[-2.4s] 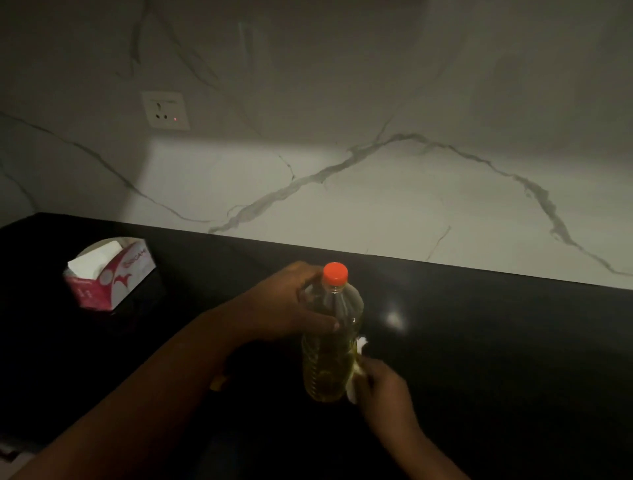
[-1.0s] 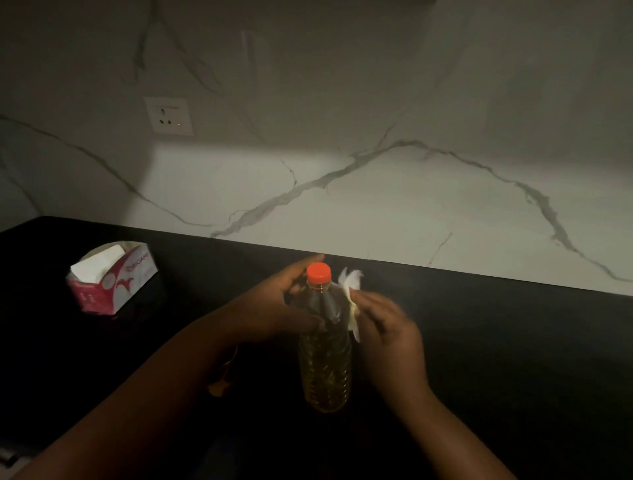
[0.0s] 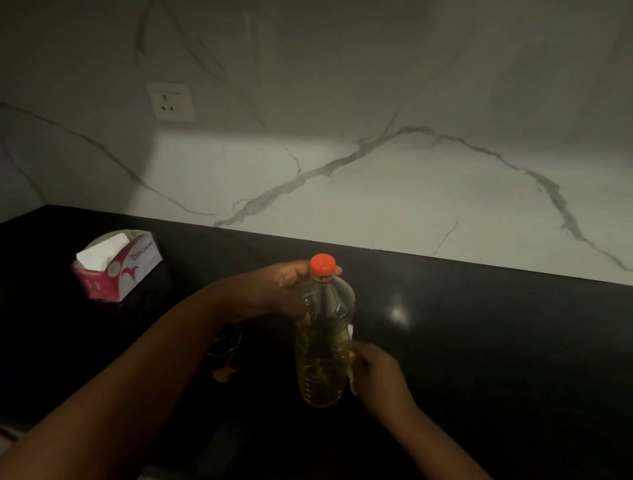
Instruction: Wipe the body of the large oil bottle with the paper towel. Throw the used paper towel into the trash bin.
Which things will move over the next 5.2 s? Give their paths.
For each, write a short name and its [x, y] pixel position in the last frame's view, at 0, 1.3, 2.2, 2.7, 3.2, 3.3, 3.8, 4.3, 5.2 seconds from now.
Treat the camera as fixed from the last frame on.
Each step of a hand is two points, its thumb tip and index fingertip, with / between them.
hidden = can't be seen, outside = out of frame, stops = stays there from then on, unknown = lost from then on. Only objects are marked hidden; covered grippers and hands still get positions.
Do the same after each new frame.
white paper towel: [351, 356] [302, 449] outside outside outside outside outside outside hidden
left hand: [306, 320]/[338, 274] outside/[243, 381] outside outside outside outside outside outside outside
right hand: [347, 359]/[331, 354] outside/[305, 450] outside outside outside outside outside outside outside

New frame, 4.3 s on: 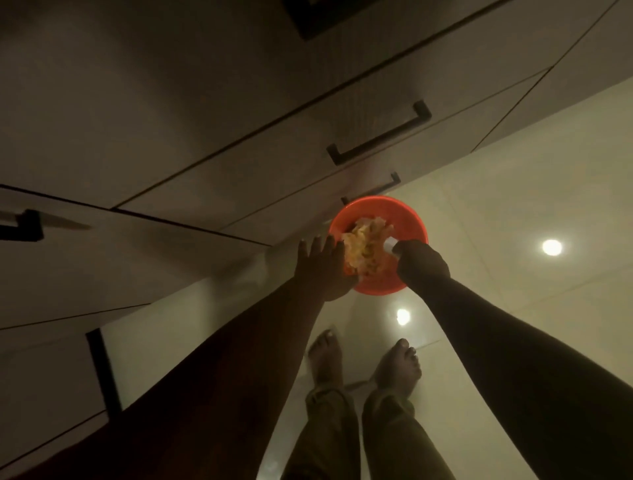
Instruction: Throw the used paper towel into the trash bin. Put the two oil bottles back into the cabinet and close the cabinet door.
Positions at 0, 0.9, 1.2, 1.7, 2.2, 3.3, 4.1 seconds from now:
left hand: [360, 274]/[341, 235] [306, 349]/[253, 281] outside unknown
right hand: [386, 246]/[389, 242] [334, 307]/[344, 262] [162, 455]/[131, 336] unknown

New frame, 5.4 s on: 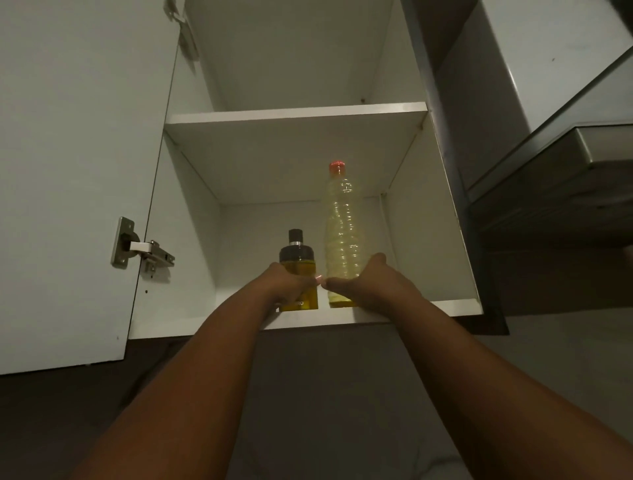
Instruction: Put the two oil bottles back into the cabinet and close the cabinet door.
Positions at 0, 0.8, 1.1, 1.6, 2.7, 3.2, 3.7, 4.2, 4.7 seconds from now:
small oil bottle with black cap: [298, 272] [281, 254] [281, 254] [281, 254] [281, 254] [281, 254] hidden hidden hidden
cabinet door with WS 14 label: [74, 168] [74, 168] [74, 168] [74, 168] outside outside outside [315, 129] [322, 145]
left hand: [321, 277]/[304, 274] [333, 268]/[299, 225] [341, 316]/[304, 269] [272, 352]/[206, 278] unknown
right hand: [319, 281]/[367, 258] [337, 275]/[371, 237] [344, 321]/[390, 272] [358, 382]/[435, 220] unknown

